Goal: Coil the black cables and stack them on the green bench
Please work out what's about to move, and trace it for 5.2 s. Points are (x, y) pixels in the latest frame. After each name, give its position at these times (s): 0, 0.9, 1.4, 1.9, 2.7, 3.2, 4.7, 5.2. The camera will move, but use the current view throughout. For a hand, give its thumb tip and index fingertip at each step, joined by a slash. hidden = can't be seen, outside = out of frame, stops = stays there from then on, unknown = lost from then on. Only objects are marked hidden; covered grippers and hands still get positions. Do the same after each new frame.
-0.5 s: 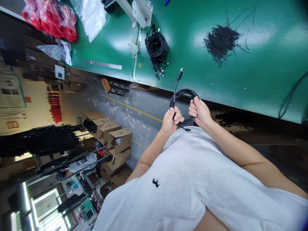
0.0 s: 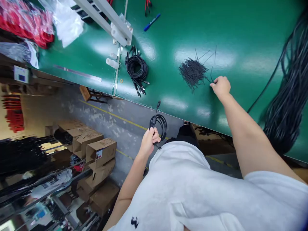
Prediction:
black cable: (158, 126) (171, 131) (153, 133) (152, 151) (163, 129) (166, 125) (165, 118) (165, 125)
left hand: (154, 126)/(156, 132) (175, 129)/(175, 132) (163, 129)/(162, 132) (165, 129)/(168, 128) (167, 113)/(169, 107) (169, 112)/(169, 109) (176, 114)/(175, 115) (174, 131)/(174, 125)
right hand: (212, 83)/(214, 85) (173, 130)/(175, 130) (166, 128)/(165, 129) (165, 132)/(167, 130) (172, 111)/(174, 112) (172, 108)/(175, 110) (172, 112)/(174, 116) (168, 129)/(178, 132)

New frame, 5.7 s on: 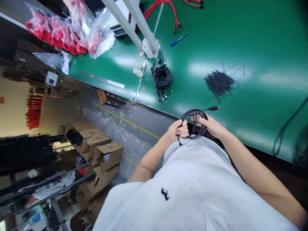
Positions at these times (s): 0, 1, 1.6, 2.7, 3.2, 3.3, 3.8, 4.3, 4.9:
black cable: (194, 124) (162, 72) (162, 74) (163, 77) stops
black cable: hidden hidden hidden (242, 132) (224, 193) (227, 196) (216, 149) (183, 169) (164, 150)
left hand: (182, 116)/(182, 125) (157, 75)/(161, 77) (156, 85)/(155, 77) (215, 162)/(220, 149) (188, 154)/(187, 156) (182, 155)/(181, 156) (184, 161)/(185, 164) (165, 156)/(169, 151) (145, 156)/(152, 156)
right hand: (195, 119)/(197, 116) (167, 85)/(166, 87) (165, 100)/(163, 96) (235, 148)/(229, 152) unknown

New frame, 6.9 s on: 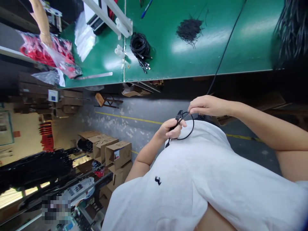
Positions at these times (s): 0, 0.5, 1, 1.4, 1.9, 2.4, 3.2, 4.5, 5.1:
black cable: (183, 123) (153, 114) (184, 121) (158, 112) (184, 123) (166, 117) (162, 118) (182, 123) (183, 122)
left hand: (179, 116)/(184, 126) (149, 108)/(156, 104) (174, 115)/(184, 121) (163, 108)/(169, 107) (173, 117)/(180, 127) (177, 120)/(182, 116) (146, 110)/(156, 105) (190, 139)/(193, 143) (187, 119)/(184, 125)

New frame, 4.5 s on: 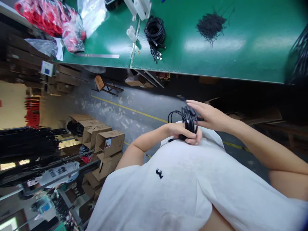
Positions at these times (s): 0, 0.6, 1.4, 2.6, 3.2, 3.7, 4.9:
black cable: (187, 120) (189, 118) (180, 99) (179, 120) (173, 104) (169, 109) (179, 85)
left hand: (196, 136)/(196, 141) (196, 115)/(190, 121) (181, 105)/(184, 112) (177, 120)/(179, 123) (170, 107)/(172, 113) (158, 109)/(165, 118) (181, 83)/(180, 91)
right hand: (193, 122)/(186, 107) (186, 107)/(184, 108) (179, 102)/(184, 110) (182, 119)/(174, 113) (174, 101)/(178, 109) (172, 104)/(172, 99) (219, 55)/(218, 57)

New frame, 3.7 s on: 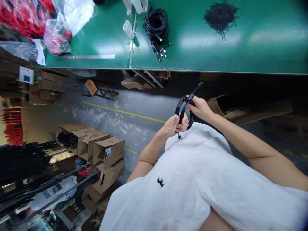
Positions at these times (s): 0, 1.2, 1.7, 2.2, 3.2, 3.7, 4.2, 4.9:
black cable: (185, 112) (202, 70) (198, 67) (217, 60) (194, 84) (189, 73) (190, 65) (199, 75)
left hand: (179, 114)/(183, 123) (199, 81)/(195, 90) (195, 73)/(192, 86) (215, 62)/(215, 76) (199, 73)/(195, 79) (191, 67)/(190, 64) (195, 66)/(191, 58) (209, 73)/(207, 75)
right hand: (185, 105)/(184, 100) (225, 49)/(224, 51) (227, 43)/(231, 47) (210, 76)/(208, 83) (197, 75)/(193, 79) (193, 65)/(194, 68) (193, 63)/(195, 66) (210, 69)/(212, 72)

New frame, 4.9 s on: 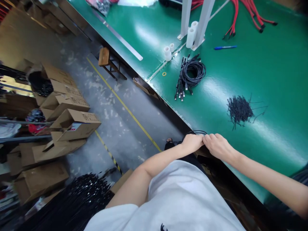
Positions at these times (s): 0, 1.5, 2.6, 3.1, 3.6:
black cable: (197, 135) (211, 122) (224, 86) (190, 78) (193, 71)
left hand: (205, 141)/(203, 139) (213, 136)/(208, 129) (214, 72)/(216, 76) (176, 77)/(182, 78) (183, 90)/(185, 90)
right hand: (207, 140)/(207, 142) (210, 135)/(208, 140) (226, 98)/(223, 94) (191, 107)/(192, 101) (207, 170)/(207, 172)

